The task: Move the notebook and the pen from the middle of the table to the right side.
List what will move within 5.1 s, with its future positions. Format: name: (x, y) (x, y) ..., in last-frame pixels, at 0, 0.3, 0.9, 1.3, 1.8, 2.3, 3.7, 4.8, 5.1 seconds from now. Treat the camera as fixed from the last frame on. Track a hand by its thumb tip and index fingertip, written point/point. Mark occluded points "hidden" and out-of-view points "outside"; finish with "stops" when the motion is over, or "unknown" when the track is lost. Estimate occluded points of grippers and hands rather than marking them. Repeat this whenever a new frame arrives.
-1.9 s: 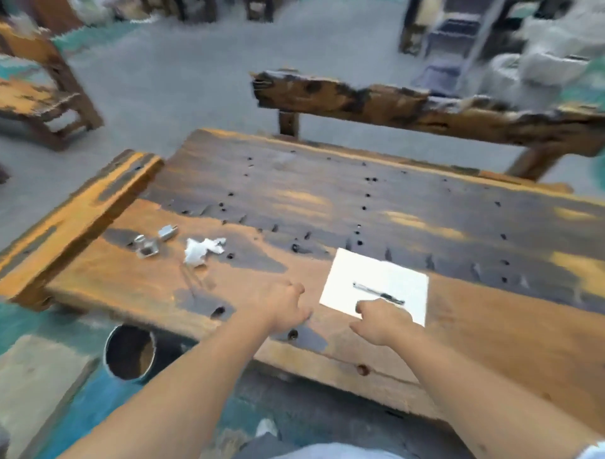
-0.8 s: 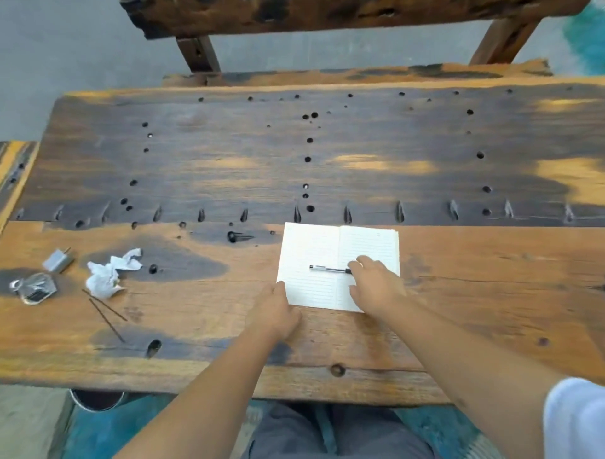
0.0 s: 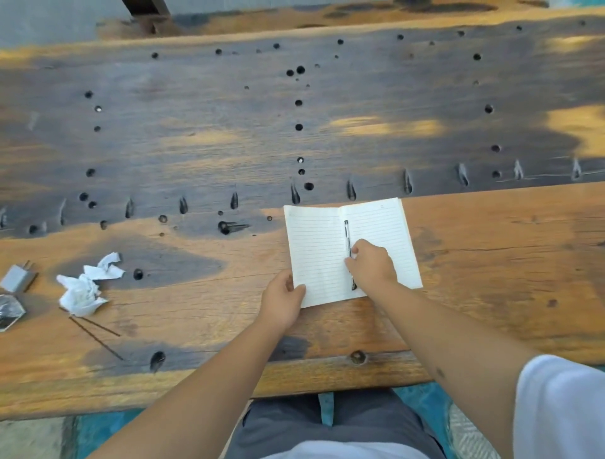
blue and white notebook: (350, 252) (347, 252) (364, 259) (359, 268) (375, 293) (386, 313) outside outside outside
left hand: (301, 285)/(304, 275) (298, 284)/(310, 262) (347, 273)/(333, 261) (342, 276)/(341, 270) (353, 306)/(355, 299) (359, 318)/(359, 312) outside outside outside
right hand: (351, 257)/(353, 255) (335, 257)/(343, 261) (402, 248)/(390, 263) (383, 277)/(389, 272) (399, 295)/(392, 287) (415, 320)/(410, 311) outside outside outside

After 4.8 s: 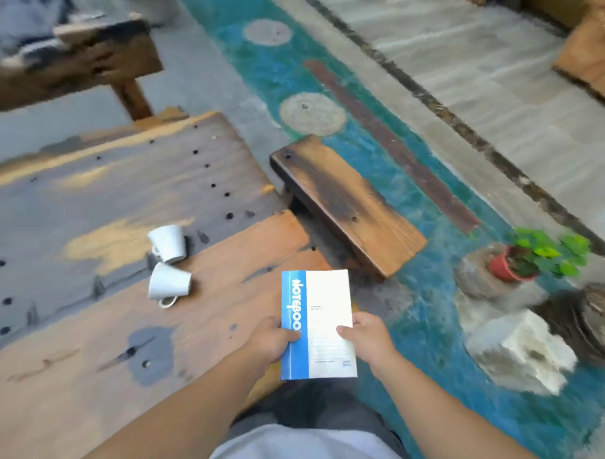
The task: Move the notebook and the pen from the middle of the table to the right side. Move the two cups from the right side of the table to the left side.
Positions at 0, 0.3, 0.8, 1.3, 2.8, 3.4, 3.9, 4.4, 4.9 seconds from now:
blue and white notebook: (318, 325) (307, 304) (306, 301) (306, 301) (286, 308) stops
white cup: (170, 282) (170, 282) (170, 282) (170, 282) (177, 280) (183, 279) (134, 289) (154, 295) (153, 297)
white cup: (167, 243) (167, 243) (167, 243) (167, 243) (172, 243) (183, 247) (189, 256) (191, 277) (188, 276)
left hand: (300, 329)/(297, 326) (296, 319)/(289, 317) (294, 317)/(277, 310) (295, 317)/(283, 305) (157, 265)/(144, 270) (175, 281)/(166, 260) (147, 292)/(125, 272) (169, 305)/(133, 280) (160, 318)/(136, 277)
right hand: (336, 330)/(339, 328) (324, 298)/(330, 299) (322, 295)/(330, 293) (325, 296)/(332, 287) (150, 230)/(185, 216) (149, 237)/(175, 224) (178, 273)/(175, 237) (207, 281)/(162, 265) (179, 293)/(171, 252)

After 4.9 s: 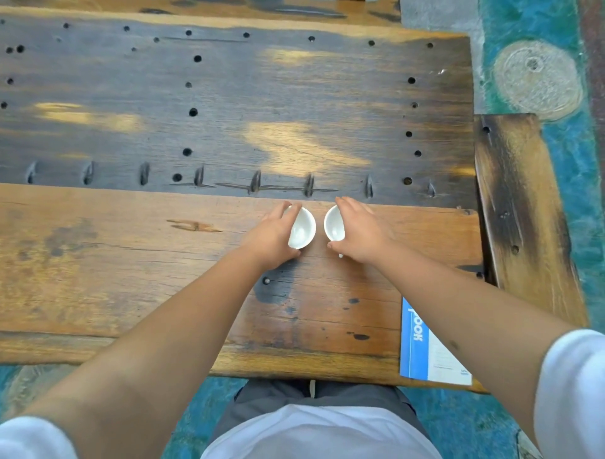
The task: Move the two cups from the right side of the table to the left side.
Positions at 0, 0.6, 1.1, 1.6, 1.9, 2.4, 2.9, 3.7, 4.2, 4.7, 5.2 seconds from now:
white cup: (300, 228) (289, 232) (234, 297) (86, 455) outside outside outside outside outside outside outside
white cup: (337, 224) (333, 236) (275, 273) (132, 401) outside outside outside outside outside outside outside
left hand: (300, 255)/(298, 202) (300, 253)/(283, 209) (254, 316)/(216, 276) (122, 457)/(57, 444) outside outside outside outside outside outside outside
right hand: (327, 243)/(338, 194) (326, 257)/(332, 208) (280, 298)/(268, 249) (153, 420)/(112, 374) outside outside outside outside outside outside outside

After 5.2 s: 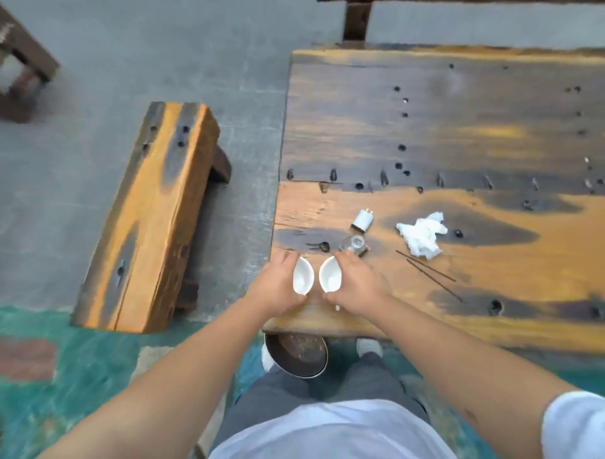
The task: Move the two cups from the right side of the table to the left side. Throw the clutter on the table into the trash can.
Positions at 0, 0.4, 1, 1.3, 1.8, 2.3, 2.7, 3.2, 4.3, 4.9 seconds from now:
thin dark sticks: (430, 274) (430, 274) (430, 274) (430, 274) (430, 274) (430, 274) (430, 274) (430, 274) (415, 259) (414, 261)
left hand: (306, 297)/(298, 254) (303, 295)/(293, 251) (308, 290)/(295, 246) (314, 288)/(295, 241) (325, 272)/(300, 232) (361, 290)/(330, 245) (391, 318)/(363, 265) (424, 318)/(401, 275) (424, 298)/(419, 264) (416, 287)/(409, 264)
right hand: (324, 295)/(334, 250) (317, 289)/(330, 248) (317, 288)/(333, 243) (314, 288)/(333, 242) (353, 286)/(370, 245) (395, 297)/(404, 251) (421, 326)/(436, 283) (448, 297)/(449, 282) (435, 267)/(434, 264) (430, 271)/(431, 270)

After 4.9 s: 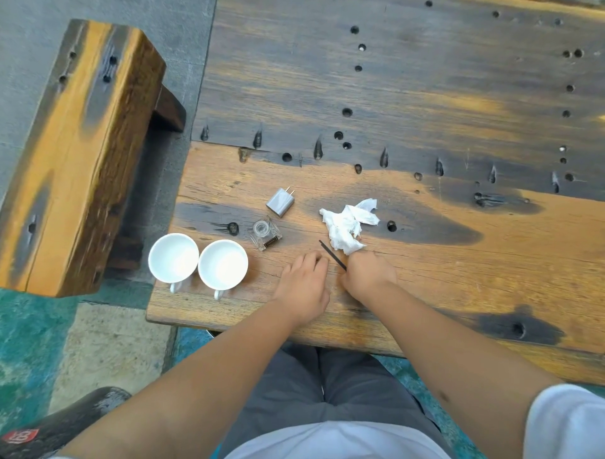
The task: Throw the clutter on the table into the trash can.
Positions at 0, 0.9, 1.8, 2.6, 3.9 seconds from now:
thin dark sticks: (334, 256) (337, 255) (316, 205) (281, 187) (194, 392)
crumpled white tissue: (348, 225) (348, 225) (326, 222) hidden (233, 456)
small gray charger plug: (281, 202) (281, 202) (281, 202) (286, 195) (188, 434)
small clear glass bottle: (266, 234) (266, 234) hidden (245, 208) outside
left hand: (325, 288)/(324, 259) (328, 256)/(324, 247) (269, 236)/(268, 214) (253, 219)/(238, 194) outside
right hand: (348, 269)/(352, 267) (346, 262)/(349, 263) (332, 219)/(336, 223) (276, 209)/(285, 188) (183, 429)/(187, 425)

